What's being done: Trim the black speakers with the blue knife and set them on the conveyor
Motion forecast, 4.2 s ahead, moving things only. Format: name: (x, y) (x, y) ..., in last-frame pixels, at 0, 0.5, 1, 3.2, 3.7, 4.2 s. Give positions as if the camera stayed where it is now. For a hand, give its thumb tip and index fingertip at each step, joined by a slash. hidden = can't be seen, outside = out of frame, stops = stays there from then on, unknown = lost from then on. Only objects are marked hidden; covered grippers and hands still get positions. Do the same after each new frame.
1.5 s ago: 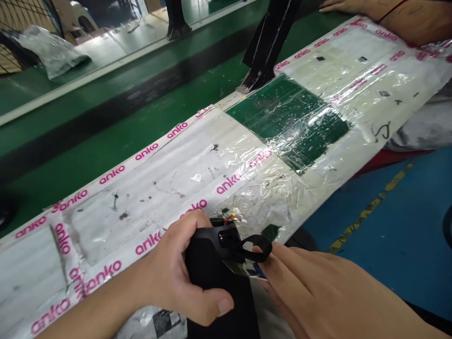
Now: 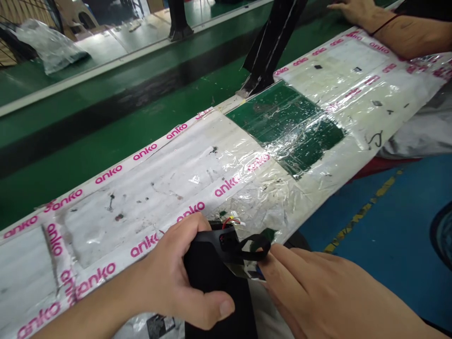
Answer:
black speaker with strap: (219, 282) (220, 283) (220, 281) (240, 284) (235, 285) (238, 279)
left hand: (228, 311)/(206, 256) (227, 316)/(206, 255) (232, 311)/(210, 257) (249, 306)/(220, 246) (247, 306)/(219, 259) (239, 289)/(214, 240)
right hand: (289, 285)/(256, 273) (296, 278)/(270, 276) (277, 271)/(248, 262) (312, 290)/(276, 289) unknown

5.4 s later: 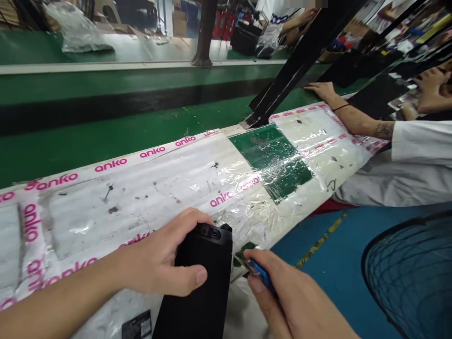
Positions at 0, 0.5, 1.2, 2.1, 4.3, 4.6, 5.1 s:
black speaker with strap: (199, 287) (207, 269) (209, 266) (204, 275) (205, 278) (204, 273) (203, 265)
blue utility knife: (260, 274) (244, 259) (242, 262) (248, 254) hidden (244, 245) (237, 245)
left hand: (206, 276)/(214, 233) (214, 273)/(222, 232) (218, 286)/(221, 238) (225, 274)/(217, 234) (208, 270)/(210, 219) (205, 275)/(205, 231) (202, 272)/(200, 235)
right hand: (259, 274)/(245, 253) (257, 261)/(236, 243) (267, 271)/(239, 246) (262, 250)/(245, 247) unknown

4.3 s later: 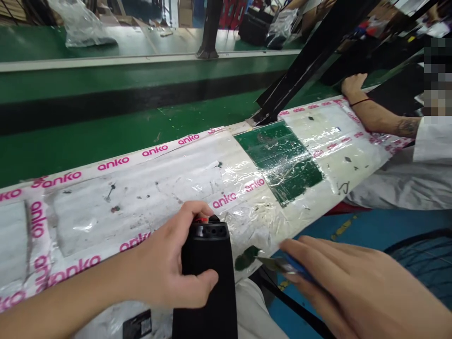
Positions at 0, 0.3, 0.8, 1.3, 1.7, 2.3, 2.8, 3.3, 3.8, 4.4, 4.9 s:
black speaker with strap: (206, 284) (205, 278) (204, 270) (206, 276) (210, 281) (210, 279) (215, 283) (204, 286) (202, 277) (209, 281) (207, 312)
blue utility knife: hidden (247, 251) (240, 250) (240, 244) (299, 242) (244, 248) (241, 240) (240, 242) (240, 245) (232, 231) (234, 234)
left hand: (209, 275)/(213, 222) (206, 280)/(207, 234) (203, 277)/(202, 239) (209, 277)/(201, 241) (223, 276)/(204, 246) (227, 278)/(207, 243) (229, 271)/(208, 246) (214, 278)/(197, 246) (215, 287)/(200, 239) (218, 279)/(203, 244) (229, 277)/(204, 247)

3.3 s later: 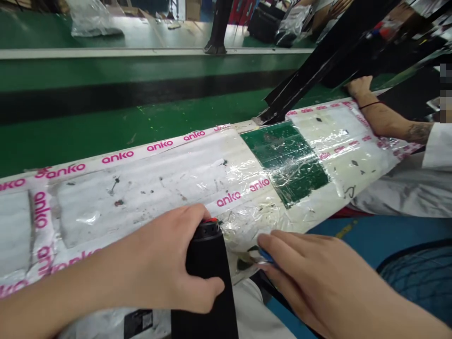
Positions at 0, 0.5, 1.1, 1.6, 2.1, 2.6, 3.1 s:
black speaker with strap: (208, 284) (207, 275) (213, 279) (211, 310) (205, 313) (205, 292) (205, 283)
blue utility knife: (245, 242) (244, 245) (236, 230) (238, 233) (294, 256) (242, 254) (241, 252)
left hand: (218, 276)/(202, 244) (220, 285)/(204, 237) (224, 278)/(207, 241) (235, 277)/(209, 245) (227, 326)/(211, 253) (219, 313)/(213, 248) (219, 314)/(215, 250)

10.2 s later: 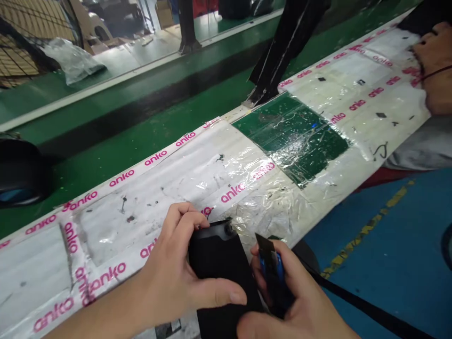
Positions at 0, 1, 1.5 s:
black speaker with strap: (224, 282) (220, 288) (236, 282)
left hand: (241, 302)/(209, 226) (227, 330)/(219, 237) (235, 316)/(225, 246)

